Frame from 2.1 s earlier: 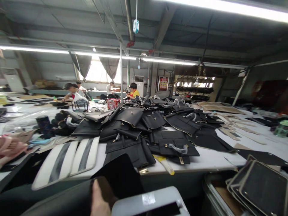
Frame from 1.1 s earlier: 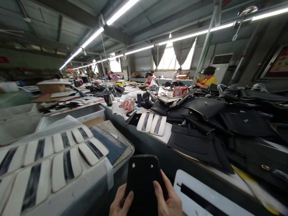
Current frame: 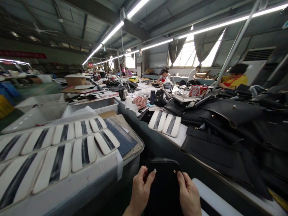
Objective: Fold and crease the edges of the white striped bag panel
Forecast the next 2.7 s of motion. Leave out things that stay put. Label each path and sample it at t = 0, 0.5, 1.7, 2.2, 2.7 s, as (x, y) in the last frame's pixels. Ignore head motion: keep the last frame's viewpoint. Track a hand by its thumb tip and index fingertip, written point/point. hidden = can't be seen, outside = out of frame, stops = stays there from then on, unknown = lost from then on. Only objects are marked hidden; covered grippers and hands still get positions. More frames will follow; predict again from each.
black leather bag body: (163, 187) (148, 199) (120, 215) outside outside
left hand: (153, 172)/(148, 181) (161, 184)/(165, 177) (130, 192)/(133, 197) outside unknown
right hand: (178, 173)/(176, 184) (162, 188)/(161, 198) (135, 202)/(134, 210) outside outside/(156, 208)

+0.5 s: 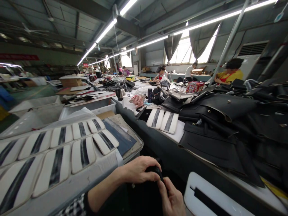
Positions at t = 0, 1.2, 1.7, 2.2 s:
black leather bag body: (146, 193) (120, 210) outside outside
left hand: (159, 178)/(162, 172) (129, 188)/(132, 193) outside unknown
right hand: (159, 183)/(159, 192) (134, 198)/(134, 205) outside/(152, 212) (158, 211)/(156, 201)

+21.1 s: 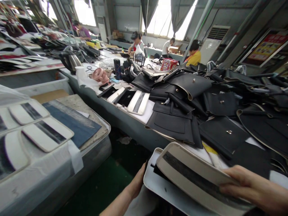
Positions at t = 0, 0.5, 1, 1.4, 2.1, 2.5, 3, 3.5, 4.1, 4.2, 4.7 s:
black leather bag body: hidden (147, 166) (147, 165) (146, 164) (149, 164) (152, 162) (151, 166) (152, 165) (153, 164) (152, 163) (152, 166)
white panel with dark stripe: hidden (186, 183) (185, 180) (189, 185) (193, 186) (194, 188) (195, 190) (194, 188) (193, 184) (191, 182) (194, 187)

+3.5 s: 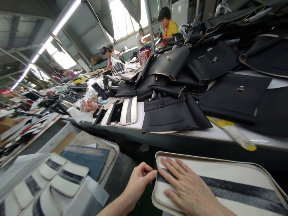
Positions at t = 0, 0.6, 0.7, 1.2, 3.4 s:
white panel with dark stripe: (214, 188) (209, 183) (207, 181) (209, 189) (208, 181)
left hand: (157, 171)/(153, 174) (159, 167)/(152, 169) (158, 166)/(152, 168) (155, 163)/(153, 171) outside
right hand: (167, 189)/(158, 169) (167, 187)/(161, 162) (167, 187)/(161, 161) (173, 181)/(168, 161) unknown

